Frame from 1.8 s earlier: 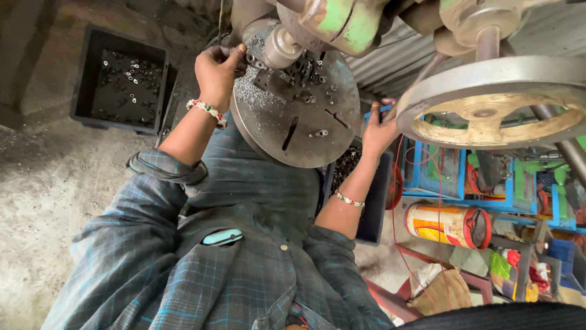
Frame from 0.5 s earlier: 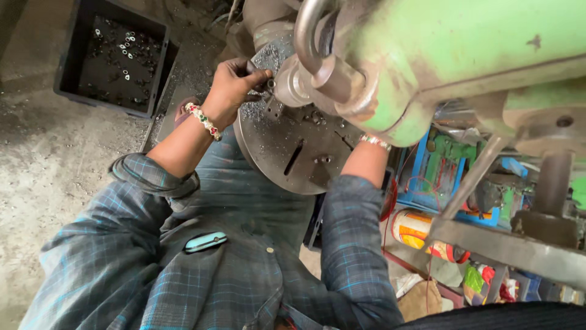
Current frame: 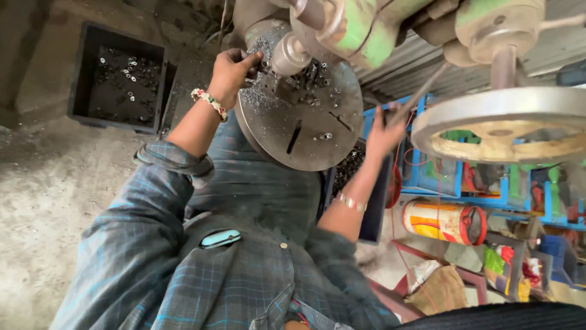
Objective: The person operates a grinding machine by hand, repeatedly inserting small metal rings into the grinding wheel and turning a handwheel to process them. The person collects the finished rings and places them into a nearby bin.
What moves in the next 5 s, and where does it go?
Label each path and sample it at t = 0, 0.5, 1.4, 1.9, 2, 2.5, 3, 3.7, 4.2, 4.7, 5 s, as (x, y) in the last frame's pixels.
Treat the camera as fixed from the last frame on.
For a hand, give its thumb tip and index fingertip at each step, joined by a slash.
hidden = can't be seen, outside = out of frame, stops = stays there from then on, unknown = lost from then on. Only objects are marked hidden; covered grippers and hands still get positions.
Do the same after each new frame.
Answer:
metal feed lever: (421, 92) (400, 122) (393, 131) (392, 124) (396, 121) (416, 108) (393, 124) (382, 124) (429, 82) (420, 98) (418, 100)
small metal ring part: (263, 66) (260, 57) (254, 63) (210, 133) hidden hidden hidden hidden hidden hidden hidden
small metal ring part: (323, 137) (323, 137) (323, 137) (323, 137) (323, 137) (323, 137) (323, 137) (307, 146) (251, 71) (254, 69) (256, 67)
left hand: (261, 53)/(256, 62) (254, 32)/(255, 42) (242, 43)/(243, 50) (197, 113)/(199, 122) (165, 127)/(165, 140) (123, 88)/(105, 97) (218, 129)/(217, 126) (296, 149)/(299, 137) (238, 71)/(237, 62) (241, 64)/(241, 57) (244, 64)/(246, 58)
right hand: (382, 101)/(399, 98) (380, 115)/(394, 112) (378, 117)/(391, 116) (376, 112)/(390, 112) (377, 113)/(391, 113) (382, 115)/(394, 114) (374, 113)/(398, 115) (372, 114)/(384, 113) (376, 116)/(388, 115) stops

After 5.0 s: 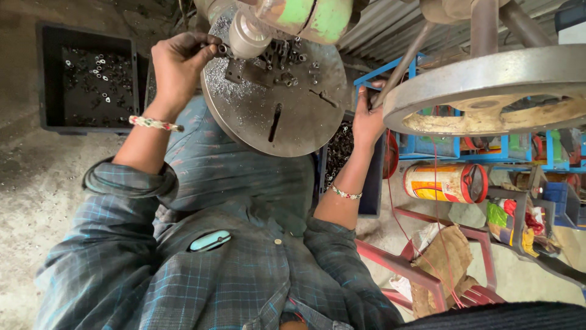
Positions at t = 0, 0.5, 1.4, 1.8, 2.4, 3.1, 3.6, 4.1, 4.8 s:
metal feed lever: (403, 64) (477, 84) (410, 50) (376, 105) (399, 63) (459, 103) (396, 52) (382, 92) (379, 88)
small metal ring part: (224, 50) (228, 53) (179, 24) (219, 46) (219, 48) (230, 58) (230, 49) (226, 44) (140, 97)
left hand: (214, 48)/(214, 41) (220, 50)/(225, 46) (162, 4)/(161, 20) (206, 23)/(203, 34) (211, 34)/(212, 43) (226, 47)/(228, 61) (224, 33)/(225, 50) (216, 12)/(215, 29) (117, 79)/(133, 101)
right hand: (363, 88)/(375, 87) (361, 30)/(374, 25) (367, 100)/(363, 95) (366, 100)/(363, 95) (364, 97)/(361, 91) (365, 19)/(365, 11) (362, 65)/(363, 59) (362, 86)/(373, 80) (362, 80)/(371, 78)

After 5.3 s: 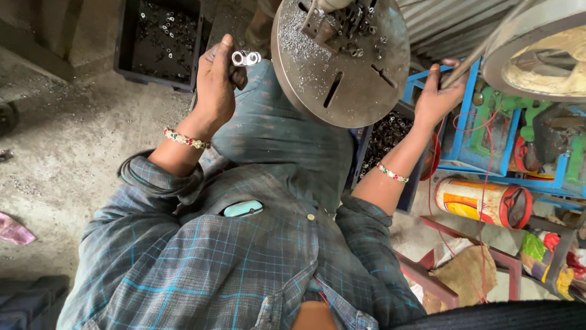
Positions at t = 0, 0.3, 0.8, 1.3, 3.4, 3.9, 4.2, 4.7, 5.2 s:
metal feed lever: (469, 62) (467, 64) (465, 66) (467, 70) (427, 85) (433, 81) (436, 80) (440, 85) (493, 40)
small metal ring part: (245, 59) (251, 56) (258, 64) hidden hidden hidden hidden hidden hidden
small metal ring part: hidden hidden hidden hidden hidden hidden hidden (299, 35) outside
pile of small metal rings: (355, 26) (355, 26) (355, 26) hidden hidden (361, 63) stops
left hand: (224, 38)/(224, 66) (230, 42)/(234, 65) (238, 51)/(242, 60) (203, 67)/(189, 59) (365, 74)/(355, 50) (370, 95)/(378, 58) (383, 81)/(377, 41) (306, 47)/(299, 29) outside
right hand: (435, 66)/(448, 63) (433, 67)/(447, 64) (435, 67)/(448, 63) (435, 71)/(448, 68) (413, 74)/(432, 74) (419, 69)/(440, 71) (420, 68)/(443, 68) (427, 69)/(443, 74) (435, 67)/(457, 61)

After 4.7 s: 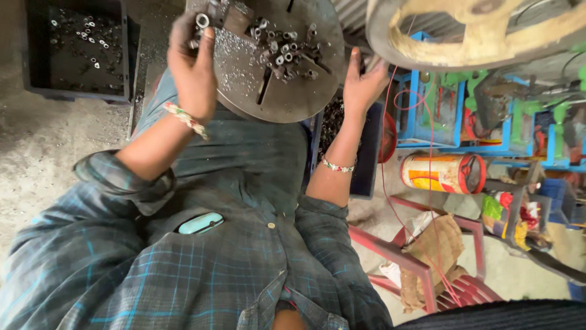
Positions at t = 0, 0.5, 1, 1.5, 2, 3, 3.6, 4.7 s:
metal feed lever: (371, 62) (411, 8) (413, 17) (415, 15) (471, 69) (422, 2) (419, 4) (466, 57)
small metal ring part: (202, 21) outside outside outside outside outside outside outside
left hand: (214, 34)/(201, 14) outside outside outside outside outside outside outside
right hand: (355, 47)/(372, 51) (362, 44)/(380, 35) (365, 47)/(383, 40) (368, 44)/(384, 37) outside (365, 39)/(382, 28) (364, 41)/(380, 32) outside

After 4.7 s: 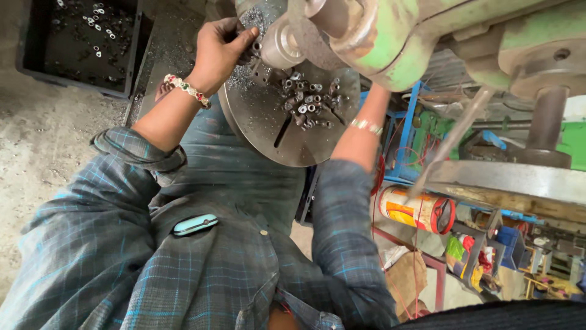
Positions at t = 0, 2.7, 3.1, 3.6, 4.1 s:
metal feed lever: (453, 138) (368, 121) (407, 106) (434, 101) (427, 106)
left hand: (256, 28)/(247, 41) (260, 137)/(261, 124) (271, 113)/(272, 107) (271, 110)/(257, 81) (234, 72)/(223, 43)
right hand: (376, 27)/(422, 14) (363, 99)/(377, 109) (367, 103)/(391, 102) (382, 108)/(406, 107) (373, 116)/(398, 116)

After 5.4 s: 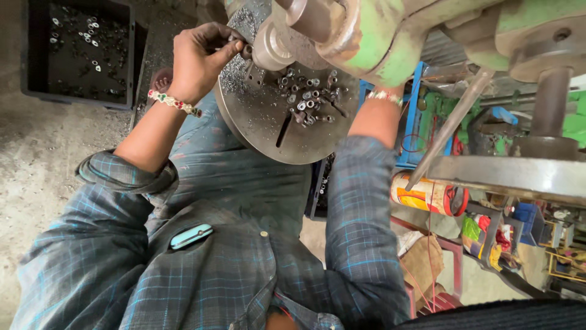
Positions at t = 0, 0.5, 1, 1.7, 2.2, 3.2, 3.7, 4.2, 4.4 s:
metal feed lever: (451, 124) (427, 82) (382, 121) (474, 126) (478, 122) (426, 89) (411, 82) (387, 99) (385, 100)
small metal ring part: (247, 50) (219, 22) (236, 40) (238, 46) (241, 49) (246, 44) (151, 65) (189, 91) (215, 115)
left hand: (238, 44)/(238, 43) (205, 11)/(203, 16) (222, 13)/(212, 25) (235, 33)/(232, 47) (238, 35)/(237, 49) (236, 22)/(239, 30) (101, 48)/(127, 67) (160, 101)/(165, 106) (193, 121)/(184, 108)
right hand: (392, 7)/(400, 1) (383, 108)/(382, 106) (377, 111)/(374, 111) (388, 41)/(394, 34) (384, 35)/(386, 30) (378, 112)/(387, 104) (373, 90)/(385, 88) stops

